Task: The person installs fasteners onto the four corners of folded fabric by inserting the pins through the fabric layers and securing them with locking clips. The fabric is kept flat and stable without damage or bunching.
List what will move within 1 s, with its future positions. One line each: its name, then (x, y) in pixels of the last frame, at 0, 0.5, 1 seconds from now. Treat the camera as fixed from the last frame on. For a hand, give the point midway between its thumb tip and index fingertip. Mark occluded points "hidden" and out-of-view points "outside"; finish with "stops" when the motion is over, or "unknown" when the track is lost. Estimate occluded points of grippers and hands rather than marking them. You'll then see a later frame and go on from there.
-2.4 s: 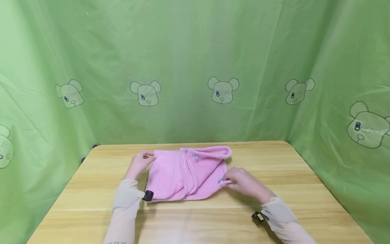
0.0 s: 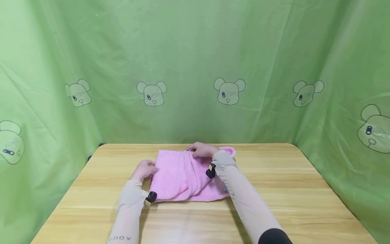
right hand: (199, 153) (207, 152) (235, 165)

